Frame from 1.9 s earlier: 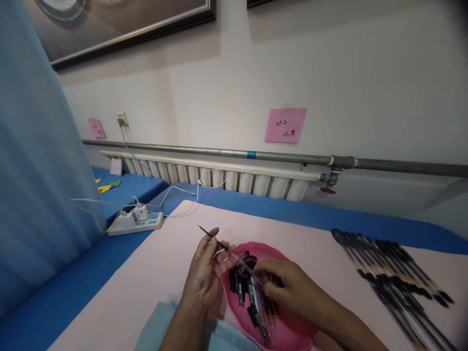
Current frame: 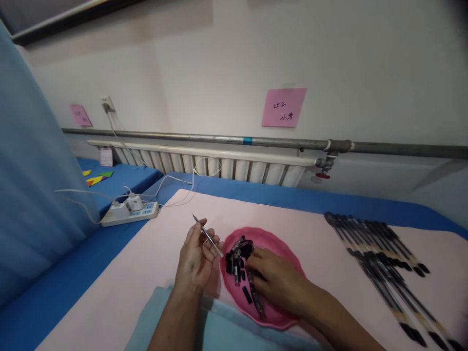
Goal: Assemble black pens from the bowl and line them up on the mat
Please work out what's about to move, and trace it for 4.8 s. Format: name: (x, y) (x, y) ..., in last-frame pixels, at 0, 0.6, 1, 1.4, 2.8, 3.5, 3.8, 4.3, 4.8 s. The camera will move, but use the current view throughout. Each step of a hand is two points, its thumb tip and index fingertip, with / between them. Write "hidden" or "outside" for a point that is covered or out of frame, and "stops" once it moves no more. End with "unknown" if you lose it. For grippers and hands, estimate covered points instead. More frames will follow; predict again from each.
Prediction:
clear-barrel black pen: (210, 240) (214, 241) (220, 239) (221, 238) (223, 235) (223, 235) (225, 236) (222, 236) (222, 249)
black ink refill: (201, 226) (204, 227) (206, 227) (207, 225) (210, 223) (210, 223) (212, 223) (211, 223) (223, 224)
black pen end plug: hidden hidden (238, 257) (239, 256) (241, 253) (241, 253) (241, 254) (238, 259) (222, 271)
left hand: (202, 223)/(205, 221) (204, 225)/(207, 222) (209, 223)/(207, 222) (212, 225)/(208, 222) (226, 227)/(219, 226) (227, 227)/(219, 226) (229, 228)/(220, 227) (227, 227)/(220, 226) (230, 228)/(225, 236)
right hand: (255, 276)/(248, 280) (249, 273)/(246, 280) (244, 256)/(238, 256) (243, 261)/(241, 261) (243, 256)/(244, 261) (243, 257)/(242, 261) (246, 255)/(241, 264) (246, 266)/(247, 275) (256, 292)/(248, 296)

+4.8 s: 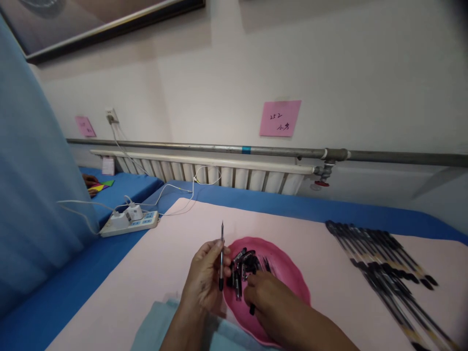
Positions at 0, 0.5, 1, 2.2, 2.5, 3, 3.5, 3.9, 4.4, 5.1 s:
clear-barrel black pen: (222, 261) (241, 272) (246, 273) (241, 268) (217, 253) (219, 254) (229, 260) (243, 274) (247, 271) (247, 271)
black ink refill: (222, 234) (253, 248) (260, 250) hidden hidden hidden hidden hidden hidden hidden
black pen end plug: (221, 285) (230, 302) (231, 306) hidden hidden hidden hidden hidden hidden hidden
black pen grip: (252, 308) (272, 235) (270, 236) (250, 248) (220, 233) (222, 235) (233, 241) hidden hidden hidden
silver pen tip cone: hidden hidden hidden hidden hidden hidden hidden (265, 239) (259, 243) (256, 244)
left hand: (228, 238)/(224, 246) (248, 255)/(246, 261) (253, 259)/(250, 267) (247, 250)/(245, 250) (222, 235)/(226, 241) (225, 236)/(227, 242) (235, 242)/(237, 252) (250, 253)/(253, 266) (253, 255)/(251, 271) (253, 254)/(254, 269)
right hand: (257, 307)/(249, 312) (273, 232)/(271, 228) (270, 236)/(269, 230) (250, 255)/(247, 244) (262, 241)/(261, 238) (250, 275)/(246, 283) (248, 272)/(241, 277) (265, 238)/(263, 235) (260, 242)/(257, 237) (258, 243)/(257, 235)

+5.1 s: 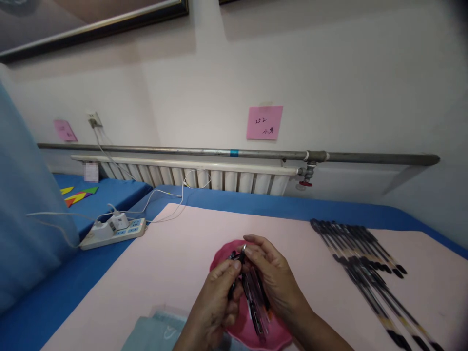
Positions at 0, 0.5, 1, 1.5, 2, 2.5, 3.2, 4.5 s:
right hand: (244, 246)/(244, 238) (243, 249)/(245, 252) (251, 239)/(237, 242) (252, 238)/(235, 241) (243, 250)/(237, 242) (243, 249)/(239, 243) (242, 250)/(240, 247) (238, 286)/(226, 283)

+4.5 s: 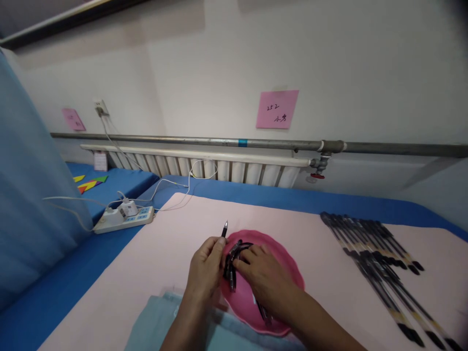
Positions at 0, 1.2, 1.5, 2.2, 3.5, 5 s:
clear-barrel black pen: hidden (230, 245) (241, 252) (236, 252) outside hidden
black pen grip: hidden (233, 237) (245, 246) hidden hidden hidden
silver pen tip cone: hidden (235, 230) (249, 239) hidden hidden hidden
black pen cap: hidden (249, 251) (267, 225) (240, 233) (455, 298) hidden
right hand: (245, 274)/(233, 270) (251, 257)/(247, 259) (266, 226)/(269, 229) (249, 242)/(247, 241) outside (361, 290)/(346, 282)

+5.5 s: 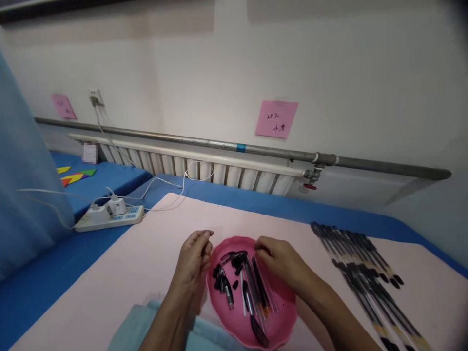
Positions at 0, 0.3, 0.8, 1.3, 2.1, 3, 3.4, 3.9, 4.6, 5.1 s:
black ink refill: (260, 284) (260, 284) (255, 272) (249, 261) (222, 247) (218, 251) (200, 235) (199, 235) (200, 236) (230, 242)
clear pen barrel: hidden hidden hidden hidden hidden (247, 263) (229, 263) (228, 261) (228, 263) (234, 255)
left hand: (214, 230)/(212, 235) (216, 232)/(213, 236) (220, 234)/(218, 238) (228, 242)/(227, 247) (227, 241)/(226, 252) (215, 234)/(217, 232) (199, 227)/(197, 225) (198, 228)/(196, 224) (198, 227)/(196, 224) (223, 239)/(228, 235)
right hand: (260, 250)/(252, 256) (260, 275)/(257, 281) (257, 279)/(247, 284) (256, 267)/(249, 272) (253, 253)/(252, 262) (253, 263)/(245, 269) (244, 276)/(234, 282) (245, 274)/(237, 280) (245, 272)/(238, 282) (237, 262)/(226, 260)

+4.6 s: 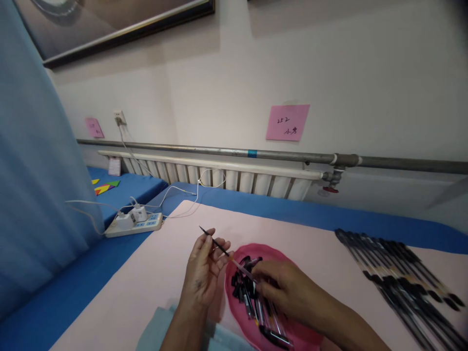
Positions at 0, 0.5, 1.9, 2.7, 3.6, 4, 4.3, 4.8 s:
black ink refill: (216, 243) (246, 249) (213, 232) (211, 231) (215, 235) stops
clear pen barrel: (245, 271) (251, 263) (223, 250) (222, 248) (229, 248) stops
left hand: (214, 234)/(211, 231) (239, 247)/(244, 242) (221, 244)/(225, 240) (223, 242)/(222, 238) (233, 248)/(228, 241) stops
right hand: (263, 282)/(256, 291) (255, 271)/(243, 268) (271, 299)/(267, 310) (258, 293)/(252, 300) (251, 267)/(245, 268) (250, 265)/(248, 273) (250, 264)/(247, 269) (249, 267)/(248, 278)

